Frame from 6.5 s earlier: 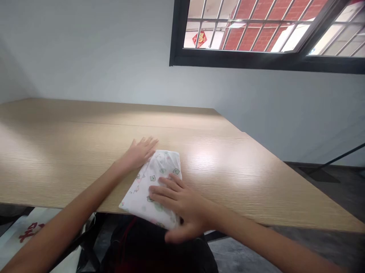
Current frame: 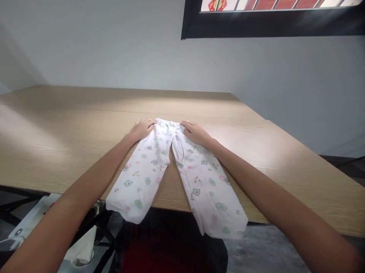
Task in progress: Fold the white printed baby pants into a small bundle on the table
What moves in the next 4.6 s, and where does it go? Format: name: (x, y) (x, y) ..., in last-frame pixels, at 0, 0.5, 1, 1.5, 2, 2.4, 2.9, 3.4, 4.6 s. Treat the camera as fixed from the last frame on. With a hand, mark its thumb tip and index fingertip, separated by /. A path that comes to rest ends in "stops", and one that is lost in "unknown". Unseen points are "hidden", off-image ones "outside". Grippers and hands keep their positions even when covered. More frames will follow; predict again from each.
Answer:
white printed baby pants: (176, 163) (176, 163) (176, 162) (176, 162) (176, 162) (176, 162) (177, 169) (176, 163) (141, 169)
left hand: (153, 125)/(158, 125) (154, 125)/(158, 125) (154, 125)/(158, 125) (154, 126)/(157, 125) (155, 126)/(158, 125) (156, 123)/(162, 119) (167, 209)/(170, 204) (265, 232)/(239, 192) (106, 198)/(114, 200)
right hand: (185, 129)/(179, 124) (185, 129)/(179, 124) (185, 129)/(179, 125) (185, 129)/(179, 124) (185, 129)/(178, 125) (175, 125)/(169, 119) (156, 132)/(149, 131) (186, 138)/(178, 138) (145, 131)/(141, 129)

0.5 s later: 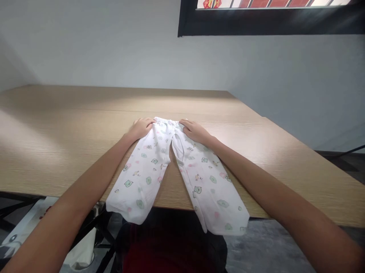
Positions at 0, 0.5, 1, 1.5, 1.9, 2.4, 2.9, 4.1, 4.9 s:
white printed baby pants: (176, 162) (175, 161) (175, 161) (176, 161) (176, 161) (178, 168) (176, 162) (141, 169) (168, 168)
left hand: (152, 123)/(156, 124) (152, 124)/(156, 124) (153, 124)/(156, 123) (153, 125)/(156, 124) (154, 121)/(160, 118) (170, 208)/(171, 203) (266, 227)/(239, 189) (106, 200)/(114, 202) (200, 236)/(194, 195)
right hand: (184, 127)/(178, 123) (184, 127)/(178, 123) (184, 127)/(178, 123) (184, 127)/(177, 123) (174, 123)/(168, 118) (155, 131)/(148, 130) (185, 137)/(177, 137) (144, 130)/(140, 128) (161, 132)/(155, 129)

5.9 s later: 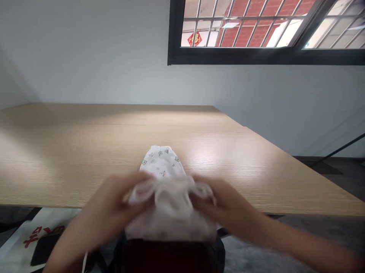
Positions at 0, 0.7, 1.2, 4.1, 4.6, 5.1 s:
white printed baby pants: (168, 193) (160, 173) (173, 193) hidden hidden hidden
white printed baby pants: hidden hidden hidden (254, 243) (309, 240) (202, 167)
left hand: (158, 192)/(154, 196) (158, 157)/(170, 150) (151, 213)/(163, 212) outside/(256, 255) (258, 201)/(273, 208) (133, 107)/(145, 105)
right hand: (182, 195)/(182, 201) (169, 212)/(155, 179) (196, 207)/(189, 210) unknown

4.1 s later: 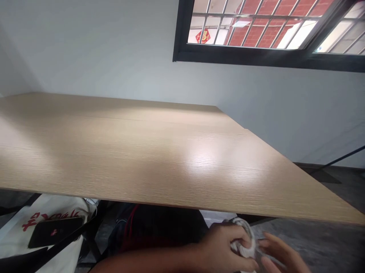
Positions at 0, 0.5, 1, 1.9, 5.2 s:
white printed baby pants: (244, 241) (295, 239) (197, 163) (167, 169) (171, 170)
left hand: (262, 272)/(245, 253) (250, 200)/(264, 207) (132, 99)/(144, 97) (147, 126)/(148, 123) (147, 184)/(150, 183)

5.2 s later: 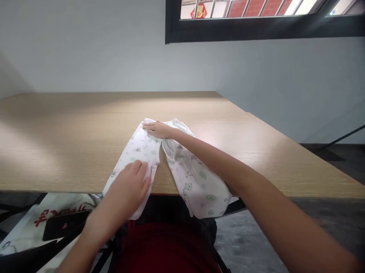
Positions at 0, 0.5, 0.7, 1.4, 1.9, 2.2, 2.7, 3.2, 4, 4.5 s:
white printed baby pants: (170, 161) (164, 158) (165, 159) (142, 166) (150, 172) (155, 168) (152, 168) (152, 199) (159, 178) (161, 157)
left hand: (145, 177)/(149, 175) (223, 166)/(213, 161) (246, 205)/(231, 188) (119, 179)/(120, 180) (146, 162)/(151, 157) (165, 166)/(164, 160) (120, 184)/(144, 175) (131, 231)/(131, 234) (143, 199)/(151, 165) (145, 151)/(139, 146)
right hand: (148, 131)/(141, 129) (177, 129)/(171, 127) (176, 128)/(170, 126) (154, 107)/(148, 110) (151, 151)/(142, 152) (158, 144)/(150, 139) (168, 189)/(156, 176) (170, 242)/(167, 239) (182, 204)/(164, 176) (177, 154)/(181, 138)

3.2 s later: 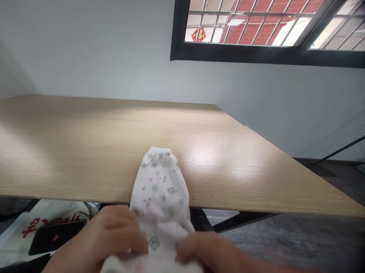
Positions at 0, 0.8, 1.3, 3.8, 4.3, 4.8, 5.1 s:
white printed baby pants: (161, 209) (165, 187) (167, 165) hidden hidden hidden hidden
white printed baby pants: hidden hidden hidden (272, 237) (265, 192) (179, 161) (173, 160)
left hand: (141, 241)/(140, 245) (149, 208)/(157, 173) (151, 158)/(144, 153) outside/(271, 268) (198, 143)/(224, 139) (141, 120)/(135, 126) (148, 122)/(146, 123)
right hand: (182, 254)/(177, 251) (188, 215)/(170, 185) (183, 163)/(187, 147) unknown

